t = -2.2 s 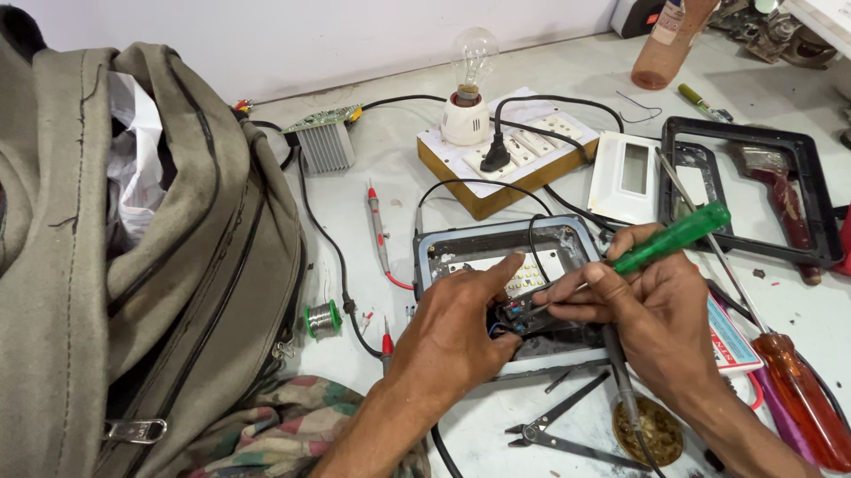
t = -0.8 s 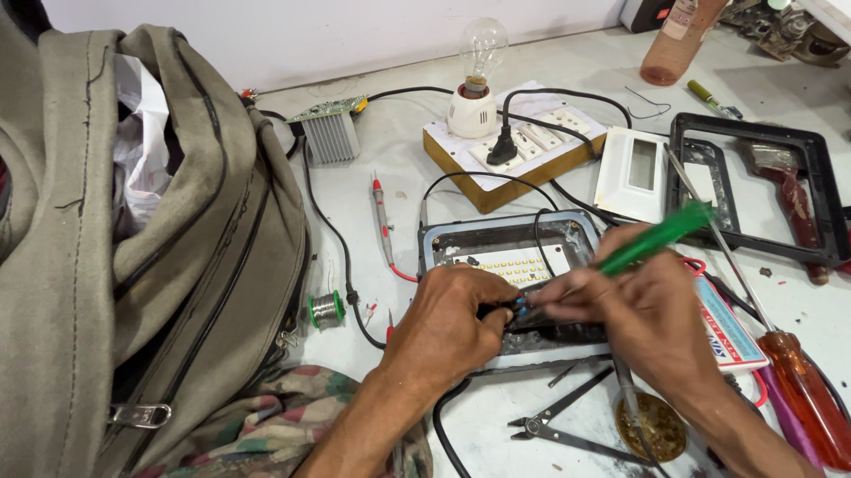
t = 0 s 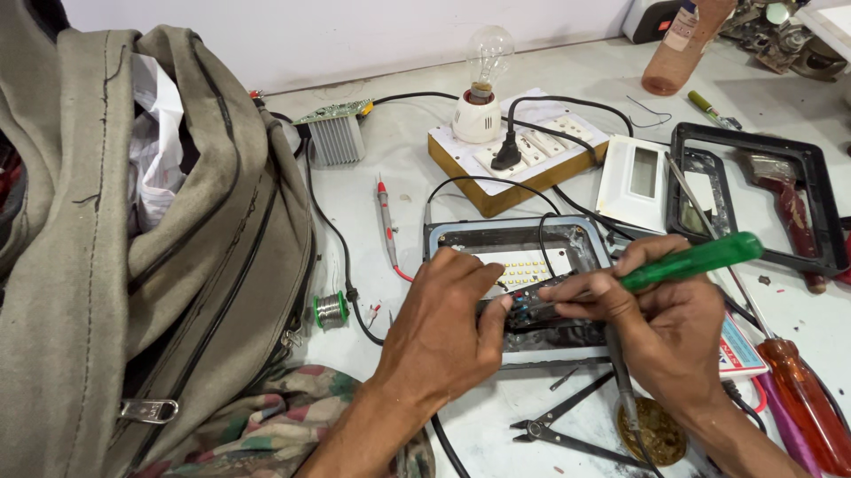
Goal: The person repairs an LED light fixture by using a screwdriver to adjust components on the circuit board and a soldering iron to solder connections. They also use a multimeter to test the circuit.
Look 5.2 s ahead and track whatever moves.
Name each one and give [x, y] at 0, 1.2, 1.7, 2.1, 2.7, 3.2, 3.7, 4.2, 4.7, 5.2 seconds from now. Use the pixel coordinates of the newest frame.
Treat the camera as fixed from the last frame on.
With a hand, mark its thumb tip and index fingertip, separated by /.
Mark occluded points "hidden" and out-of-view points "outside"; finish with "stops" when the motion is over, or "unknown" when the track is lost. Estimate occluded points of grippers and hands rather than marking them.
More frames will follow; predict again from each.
green-handled screwdriver: [649, 275] [591, 271] [633, 315] [606, 375] [619, 301] [596, 404] [595, 418] [609, 299] [618, 363] [628, 307]
left hand: [502, 307]/[497, 272] [505, 326]/[501, 306] [514, 332]/[497, 312] [500, 329]/[497, 325] [487, 326]/[493, 328] [493, 326]/[495, 327] [494, 329]/[491, 332] [494, 322]/[498, 325] stops
right hand: [600, 274]/[613, 268] [555, 289]/[558, 280] [581, 312]/[596, 305] [562, 347]/[563, 344] [575, 306]/[579, 303] [561, 360]/[553, 362] [545, 362]/[560, 366] [568, 310]/[572, 302] [558, 335]/[570, 335] [574, 305]/[582, 303]

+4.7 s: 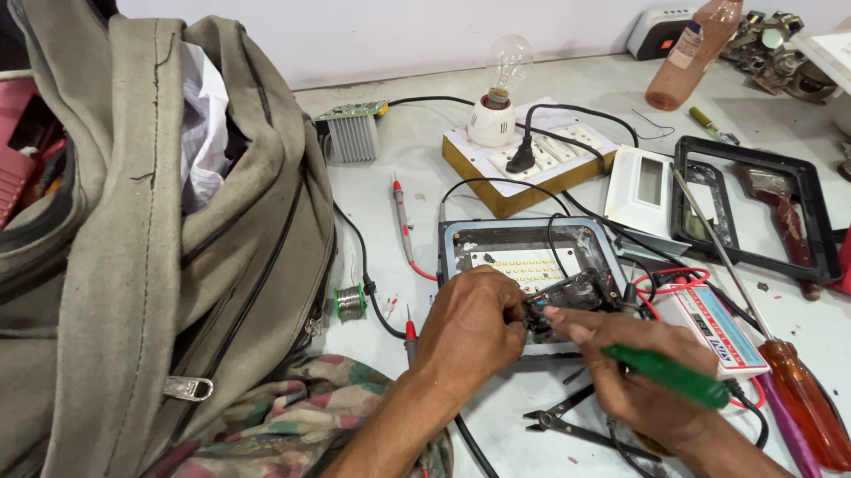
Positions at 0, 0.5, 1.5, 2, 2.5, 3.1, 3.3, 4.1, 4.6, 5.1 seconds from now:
green-handled screwdriver: [633, 360] [641, 308] [634, 327] [623, 313] [634, 358] [625, 322] [696, 317] [616, 331] [596, 331] [598, 347]
left hand: [509, 326]/[512, 326] [509, 321]/[512, 325] [506, 322]/[510, 324] [505, 323]/[511, 326] [506, 327]/[512, 325] [513, 323]/[519, 321] [530, 311]/[516, 296] [532, 307]/[528, 298] [528, 293]/[534, 289] [519, 296]/[531, 280]
right hand: [575, 333]/[588, 332] [589, 306]/[597, 304] [587, 321]/[596, 318] [578, 304]/[585, 300] [575, 335]/[592, 337] [576, 314]/[585, 308] [651, 298]/[669, 289] [582, 303]/[579, 269] [589, 331]/[574, 280] [571, 321]/[575, 275]

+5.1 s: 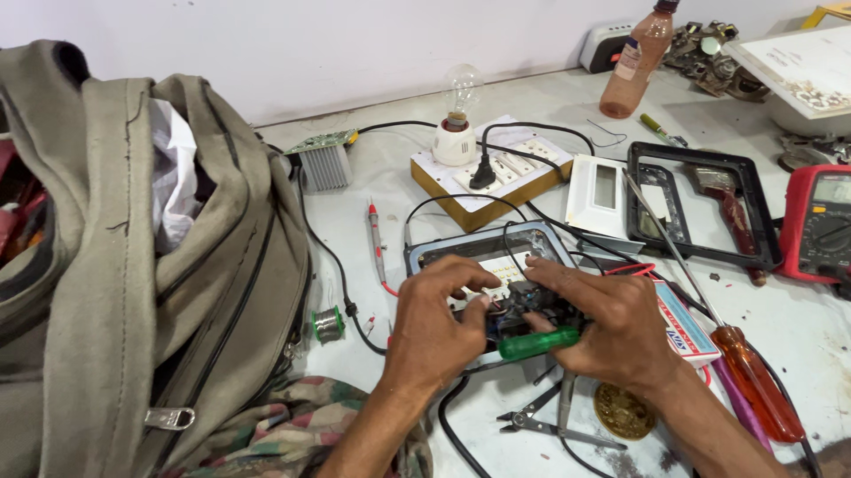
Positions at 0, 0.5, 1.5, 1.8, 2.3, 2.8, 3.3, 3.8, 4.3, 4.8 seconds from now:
green-handled screwdriver: [558, 339] [560, 336] [555, 334] [552, 338] [551, 332] [564, 296] [706, 252] [747, 289] [658, 371] [619, 391]
black LED driver circuit board: [521, 305] [528, 297] [526, 299] [526, 301] [518, 299] [513, 298] [534, 286] stops
left hand: [483, 298]/[492, 283] [506, 307]/[502, 297] [503, 313]/[505, 295] [504, 308]/[503, 295] [487, 300]/[500, 274] [512, 316]/[527, 270] [507, 318]/[507, 249] [518, 320]/[513, 276] [519, 313]/[510, 278] [524, 320]/[505, 287]
right hand: [533, 317]/[532, 274] [537, 317]/[529, 266] [536, 311]/[530, 270] [533, 314]/[527, 274] [534, 317]/[525, 273] [530, 310]/[523, 274] [689, 229]/[615, 269] [720, 256]/[638, 279] [590, 335]/[579, 316] [573, 354]/[570, 337]

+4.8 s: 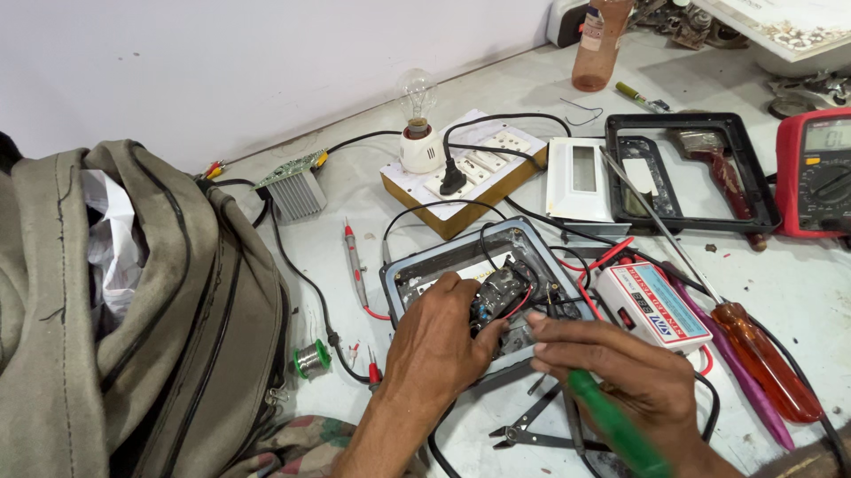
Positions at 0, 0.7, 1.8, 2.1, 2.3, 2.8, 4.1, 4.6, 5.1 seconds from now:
green-handled screwdriver: [596, 402] [618, 359] [581, 372] [566, 405] [551, 420] [550, 429] [586, 394] [555, 424] [553, 407]
left hand: [500, 329]/[477, 297] [495, 329]/[482, 290] [487, 329]/[473, 300] [483, 328]/[470, 305] [482, 329]/[469, 304] [479, 324]/[467, 306] stops
right hand: [546, 366]/[539, 348] [555, 340]/[546, 323] [530, 335]/[528, 333] [522, 362]/[514, 350] [522, 382]/[505, 350] [529, 394]/[507, 352] [530, 350]/[523, 335] [532, 387]/[508, 350] [526, 367]/[507, 341]

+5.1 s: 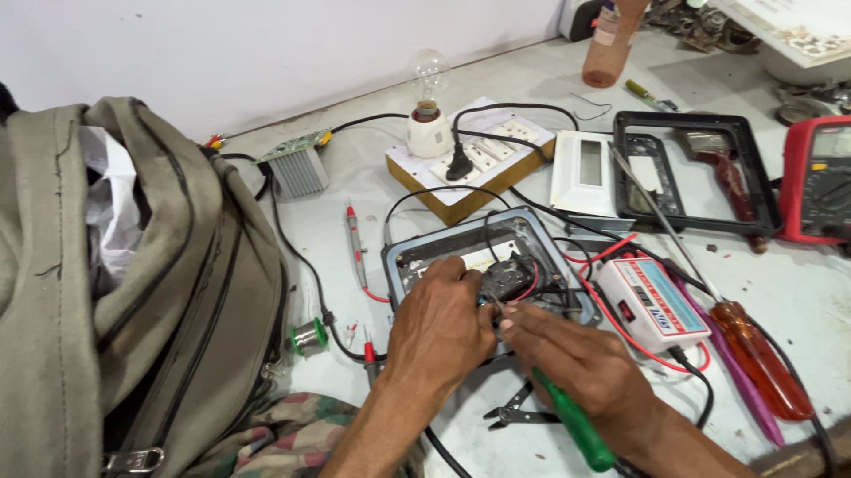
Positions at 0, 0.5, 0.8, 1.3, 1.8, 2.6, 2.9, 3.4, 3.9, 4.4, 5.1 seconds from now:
green-handled screwdriver: [553, 393] [594, 353] [596, 355] [569, 382] [565, 394] [615, 304] [609, 298] [588, 249] [588, 248] [584, 246] [580, 253]
right hand: [528, 354]/[511, 327] [533, 324]/[528, 306] [537, 326]/[531, 310] [523, 348]/[512, 326] [533, 358]/[512, 329] [547, 299]/[541, 289] [546, 300]/[538, 294] [527, 275]/[531, 275] [534, 276]/[535, 272] [527, 281]/[529, 280] [526, 291]/[525, 288]

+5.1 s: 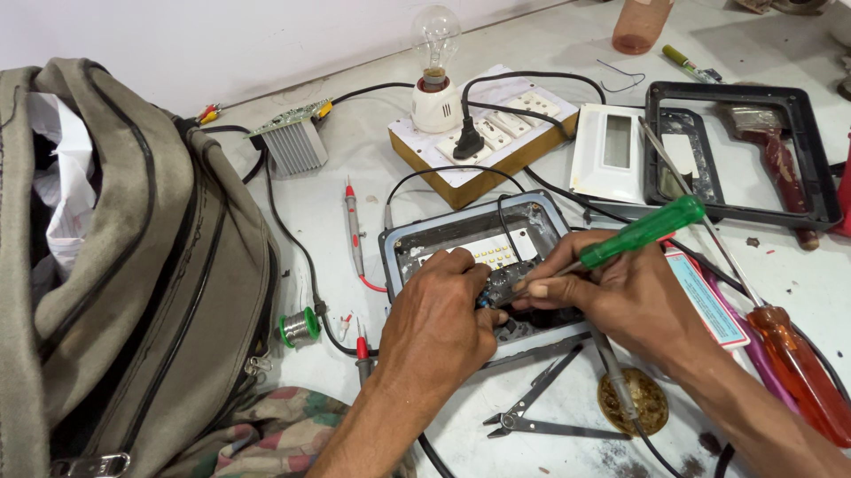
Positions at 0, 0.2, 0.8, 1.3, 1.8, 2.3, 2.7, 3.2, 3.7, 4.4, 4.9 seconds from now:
green-handled screwdriver: [606, 250] [616, 285] [610, 230] [619, 216] [606, 215] [531, 202] [511, 195] [553, 210] [573, 201] [584, 200] [582, 203]
black LED driver circuit board: [507, 283] [510, 280] [506, 283] [516, 276] [516, 278] [525, 284] [524, 281] [519, 285] [510, 277] [503, 265] [502, 268]
left hand: [498, 321]/[487, 289] [493, 317]/[481, 294] [486, 321]/[489, 272] [500, 312]/[492, 277] [499, 316]/[492, 286] [501, 315]/[488, 294] [498, 312]/[486, 293] [501, 322]/[492, 282] [501, 310]/[490, 278] [491, 294]/[478, 249] [486, 293]/[478, 258]
right hand: [542, 289]/[540, 286] [543, 301]/[532, 297] [550, 259]/[553, 228] [596, 219]/[653, 139] [584, 230]/[593, 191] [523, 220]/[511, 195] [494, 212]/[495, 194] [538, 226]/[534, 203] [548, 210]/[559, 188] [561, 206]/[573, 186] [557, 211]/[572, 192]

